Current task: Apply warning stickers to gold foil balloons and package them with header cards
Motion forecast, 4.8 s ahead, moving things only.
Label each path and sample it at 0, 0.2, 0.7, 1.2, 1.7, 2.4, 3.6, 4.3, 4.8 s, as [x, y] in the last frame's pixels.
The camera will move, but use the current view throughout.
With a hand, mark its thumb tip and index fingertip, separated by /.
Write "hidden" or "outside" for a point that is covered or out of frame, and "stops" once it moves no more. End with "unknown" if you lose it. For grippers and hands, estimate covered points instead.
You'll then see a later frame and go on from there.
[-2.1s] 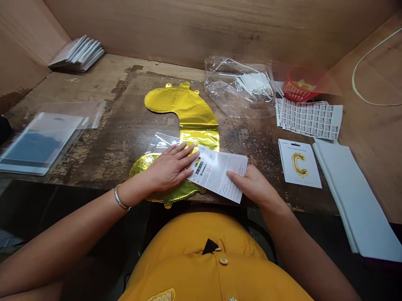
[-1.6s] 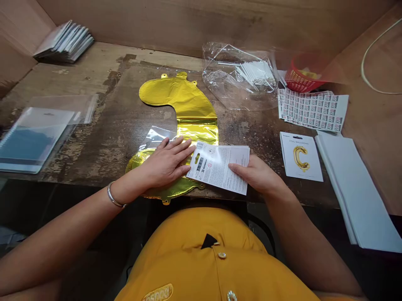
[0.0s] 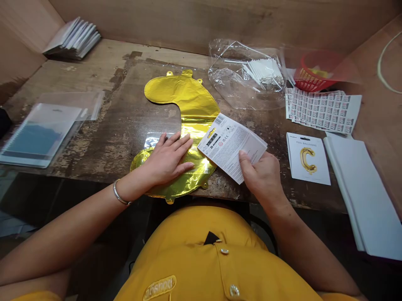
white printed header card: [232, 148] [226, 152] [236, 149] [238, 153] [229, 153] [223, 164] [221, 169] [222, 167] [218, 165]
clear plastic sleeve: [168, 148] [169, 148] [170, 146] [167, 150] [166, 145] [182, 146] [175, 150] [173, 149] [171, 152]
left hand: [193, 163]/[194, 140] [193, 164]/[194, 141] [193, 151]/[192, 152] [192, 149]/[189, 147] [187, 142]/[187, 146] [202, 140]/[201, 145] [198, 166]/[207, 153] [196, 169]/[205, 150] [196, 173]/[202, 147]
right hand: [239, 151]/[237, 147] [235, 155]/[233, 151] [241, 153]/[239, 148] [243, 155]/[241, 148] [237, 155]/[235, 150] [229, 165]/[225, 159] [228, 164]/[223, 156] [231, 162]/[225, 158] [225, 160]/[220, 157]

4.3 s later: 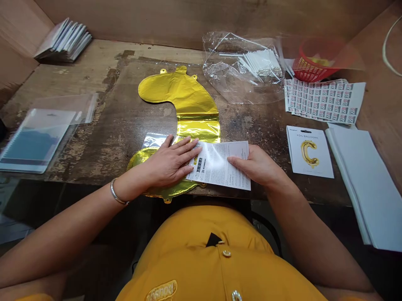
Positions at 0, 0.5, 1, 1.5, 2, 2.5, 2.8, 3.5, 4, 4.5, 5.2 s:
white printed header card: [219, 165] [216, 163] [226, 149] [205, 151] [204, 152] [200, 154] [194, 149] [201, 158] [192, 147] [180, 141] [193, 137]
clear plastic sleeve: [168, 149] [167, 152] [185, 123] [158, 136] [151, 135] [151, 135] [178, 142] [203, 165] [193, 152] [182, 147] [195, 139]
left hand: [193, 168]/[202, 148] [193, 172]/[198, 146] [155, 141]/[168, 137] [185, 143]/[182, 136] [174, 137]/[169, 136] [174, 144]/[170, 141] [181, 147]/[179, 142] [203, 169]/[204, 158] [198, 172]/[197, 171] [190, 167]/[190, 174] [204, 157]/[199, 136]
right hand: [228, 159]/[223, 155] [222, 157]/[217, 154] [237, 149]/[232, 140] [221, 173]/[221, 181] [219, 174]/[219, 185] [216, 175]/[220, 186] [206, 169]/[211, 180] [219, 154]/[216, 157] [207, 167]/[199, 160] [204, 150]/[209, 146] [256, 92]/[249, 91]

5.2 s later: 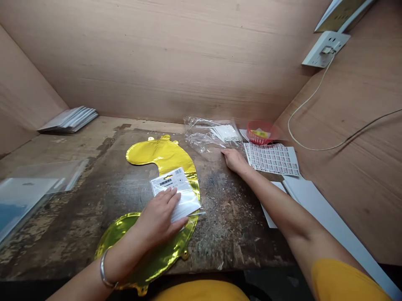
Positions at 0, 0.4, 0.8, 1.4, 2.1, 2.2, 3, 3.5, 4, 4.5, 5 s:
white printed header card: [176, 194] [176, 197] [175, 198] [172, 203] [172, 203] [172, 203] [172, 203] [172, 201] [173, 194] stops
clear plastic sleeve: [177, 196] [177, 199] [176, 201] [173, 206] [173, 206] [173, 206] [173, 206] [173, 205] [174, 197] stops
single white straw: hidden hidden hidden hidden hidden hidden hidden hidden hidden [214, 207] [207, 212]
bunch of white straws: [224, 133] [224, 133] [224, 133] [224, 133] [224, 132] [223, 132] [219, 141] stops
left hand: [185, 219]/[181, 196] [184, 217]/[180, 196] [184, 219]/[179, 196] [209, 146]/[210, 140] [214, 132]/[210, 131] [213, 128]/[207, 123] [198, 123]/[193, 118] [190, 185]/[191, 187] [186, 215]/[184, 201] [190, 208]/[186, 207] [191, 206]/[182, 212]
right hand: [225, 155]/[220, 152] [223, 146]/[223, 147] [221, 156]/[224, 153] [217, 156]/[212, 151] [211, 133]/[222, 126] [211, 134]/[220, 127] [214, 154]/[218, 144] [213, 155]/[213, 155] [216, 158]/[215, 154] [231, 220]/[229, 222] [218, 218]/[219, 224]

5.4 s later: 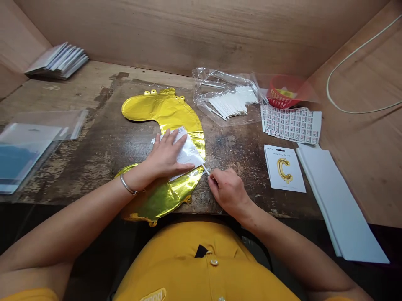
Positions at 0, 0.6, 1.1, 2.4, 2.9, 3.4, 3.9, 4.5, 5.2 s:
white printed header card: [178, 153] [177, 156] [179, 155] [183, 153] [183, 153] [184, 157] [184, 157] [183, 156] [188, 147]
clear plastic sleeve: [180, 156] [178, 159] [179, 158] [182, 157] [183, 156] [184, 160] [185, 160] [183, 156] [187, 147]
single white straw: [201, 164] [194, 153] hidden hidden hidden hidden hidden hidden hidden
thin clear adhesive backing strip: hidden hidden hidden hidden [180, 186] [227, 192] hidden hidden hidden
left hand: [193, 166]/[187, 137] [190, 171]/[188, 142] [179, 168]/[181, 157] [166, 190]/[174, 183] [166, 189]/[173, 183] [170, 186]/[171, 190] [185, 185]/[186, 183] [176, 174]/[173, 169] [168, 148]/[156, 123]
right hand: [209, 174]/[210, 181] [203, 168]/[206, 168] [205, 179]/[195, 172] [176, 196]/[169, 194] [173, 189]/[172, 191] [247, 204]/[251, 211] [252, 246]/[252, 254] [197, 171]/[198, 171] [200, 159]/[204, 148]

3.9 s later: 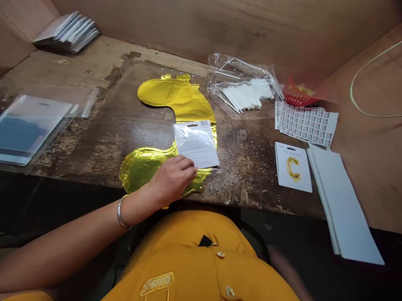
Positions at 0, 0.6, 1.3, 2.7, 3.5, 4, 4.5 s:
white printed header card: [196, 145] [195, 145] [202, 136] [50, 24] stops
clear plastic sleeve: [197, 149] [195, 145] [202, 136] [50, 24] stops
gold foil C balloon: [196, 124] [196, 124] [196, 124] [196, 124] [194, 128] [199, 143] [188, 145]
left hand: [196, 173]/[197, 172] [187, 162]/[185, 157] [183, 134]/[172, 107] [91, 45]/[86, 39] [156, 136]/[153, 142] [157, 132]/[163, 131] unknown
right hand: [253, 238]/[252, 245] [208, 161]/[209, 161] [215, 149]/[217, 139] unknown

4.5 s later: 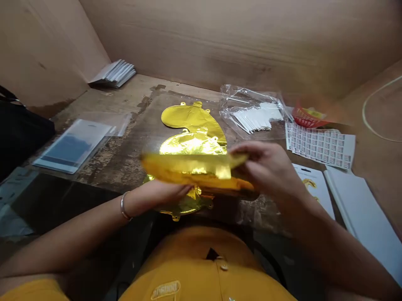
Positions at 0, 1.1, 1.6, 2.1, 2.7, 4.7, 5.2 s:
gold foil C balloon: [202, 163] [201, 161] [198, 156] [201, 157] [198, 160] [201, 165] [197, 154]
right hand: [232, 161]/[226, 163] [203, 162]/[200, 148] [198, 190]/[199, 163] [219, 219]/[214, 191] [231, 188]/[222, 171] [222, 184]/[213, 183] [215, 159]/[222, 167]

